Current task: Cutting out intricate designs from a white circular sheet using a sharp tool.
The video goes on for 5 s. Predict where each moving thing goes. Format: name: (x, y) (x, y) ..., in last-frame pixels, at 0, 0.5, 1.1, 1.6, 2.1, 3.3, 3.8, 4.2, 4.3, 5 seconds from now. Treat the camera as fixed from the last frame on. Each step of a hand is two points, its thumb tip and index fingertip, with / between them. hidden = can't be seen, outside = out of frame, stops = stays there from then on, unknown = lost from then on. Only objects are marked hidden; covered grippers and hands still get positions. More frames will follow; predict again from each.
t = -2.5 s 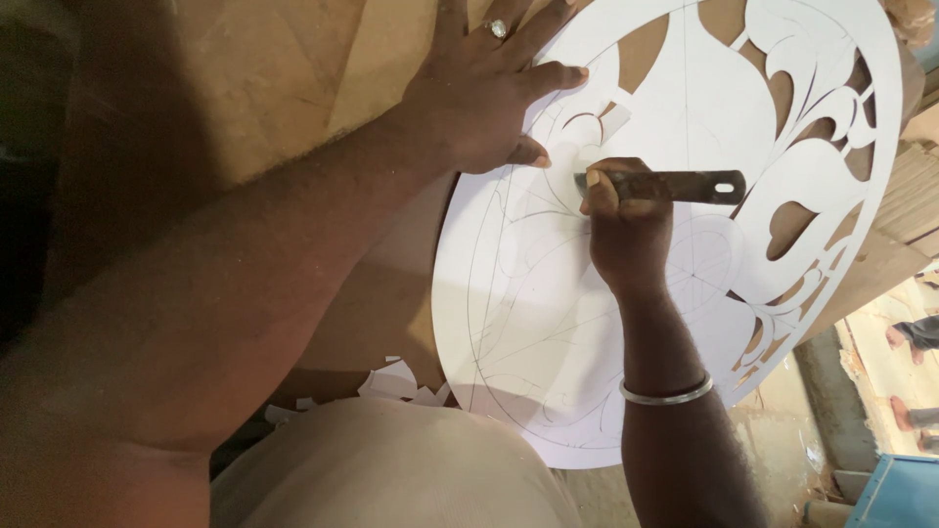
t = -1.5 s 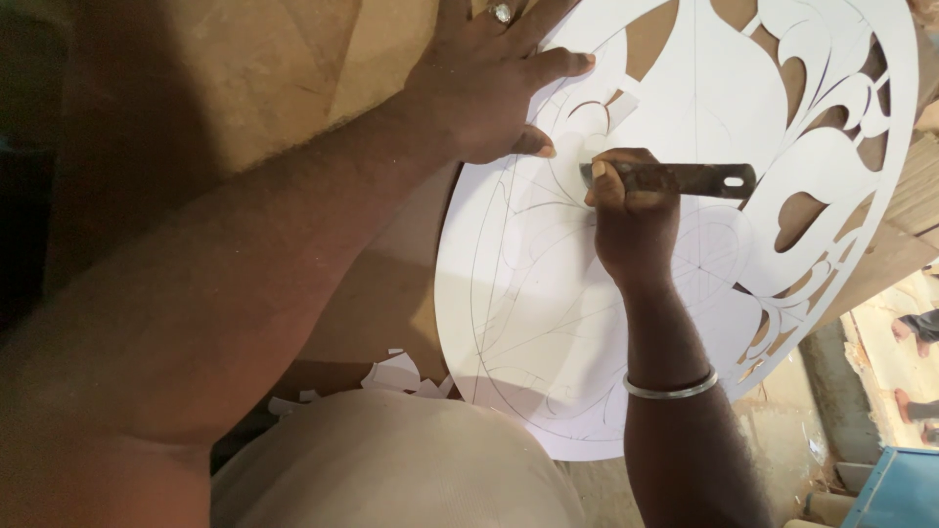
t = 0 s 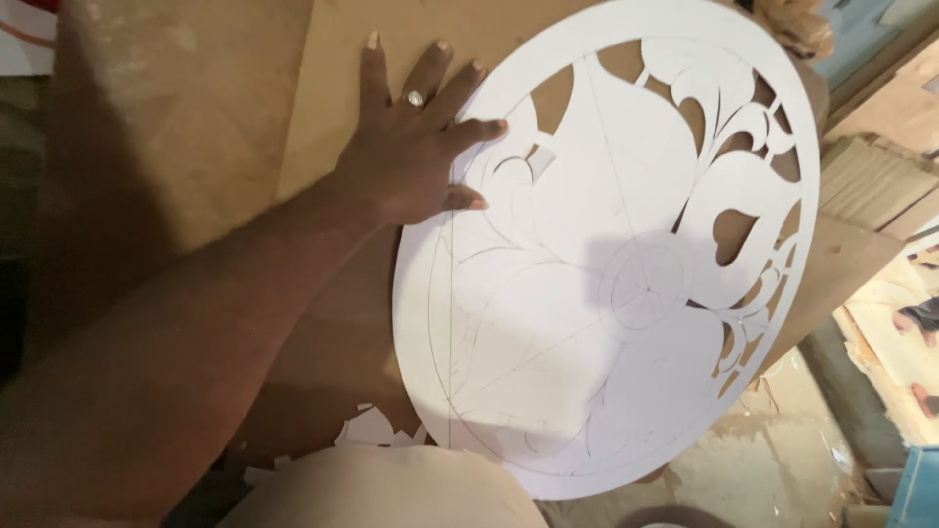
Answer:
flat metal cutting blade: hidden hidden hidden (578, 433) (619, 199) (617, 134) (622, 134) (619, 133) stops
white circular sheet with cut-out designs: (606, 246) (606, 246) (606, 246) (591, 267) (563, 255) (510, 241) stops
left hand: (479, 209)/(498, 128) (489, 214)/(508, 133) (485, 213)/(507, 133) (493, 172)/(519, 110) (519, 90)/(542, 46) (530, 114)/(536, 37) stops

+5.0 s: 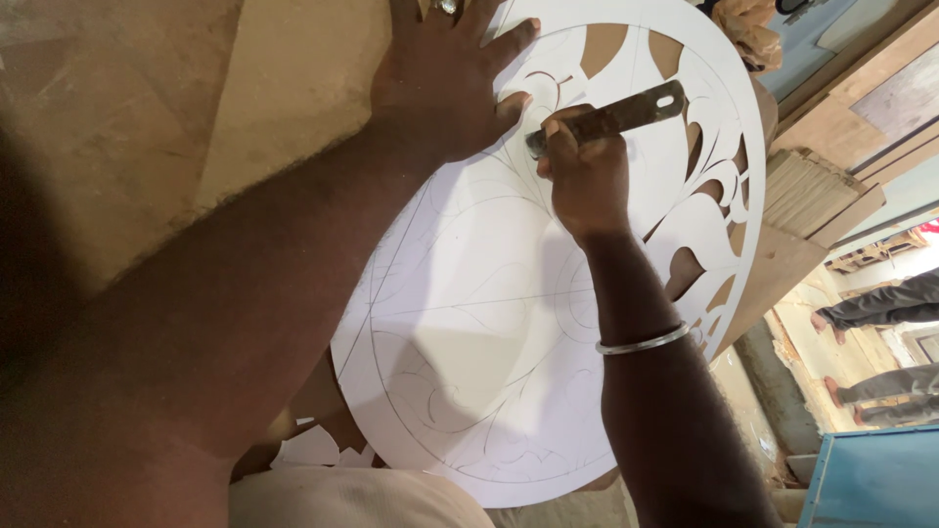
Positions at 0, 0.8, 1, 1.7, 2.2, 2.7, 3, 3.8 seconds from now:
flat metal cutting blade: (606, 120) (608, 127) (606, 127) (600, 138) (594, 140) (600, 147) (634, 155) (626, 165)
left hand: (520, 100)/(523, 18) (524, 99)/(526, 16) (524, 101)/(524, 19) (517, 105)/(515, 24) (512, 106)/(500, 35) (512, 109)/(501, 47) (511, 106)/(490, 61) (511, 106)/(468, 74)
right hand: (555, 128)/(544, 137) (556, 142)/(548, 150) (554, 146)/(548, 156) (552, 160)/(545, 170) (546, 166)/(545, 179) (550, 172)/(547, 180) (575, 164)/(570, 163) (567, 170)/(564, 166)

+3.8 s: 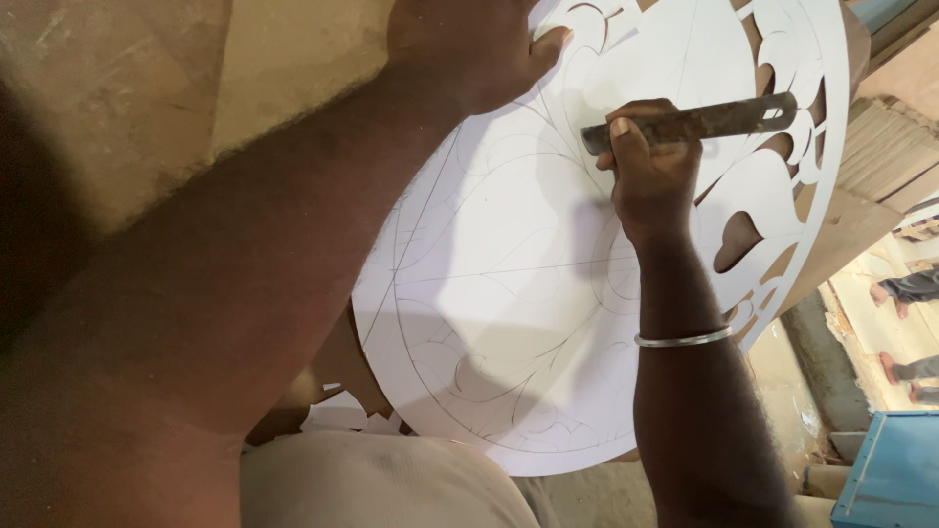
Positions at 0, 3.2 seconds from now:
flat metal cutting blade: (690, 123) (661, 148)
right hand: (620, 124)/(617, 119) (597, 140)/(595, 131)

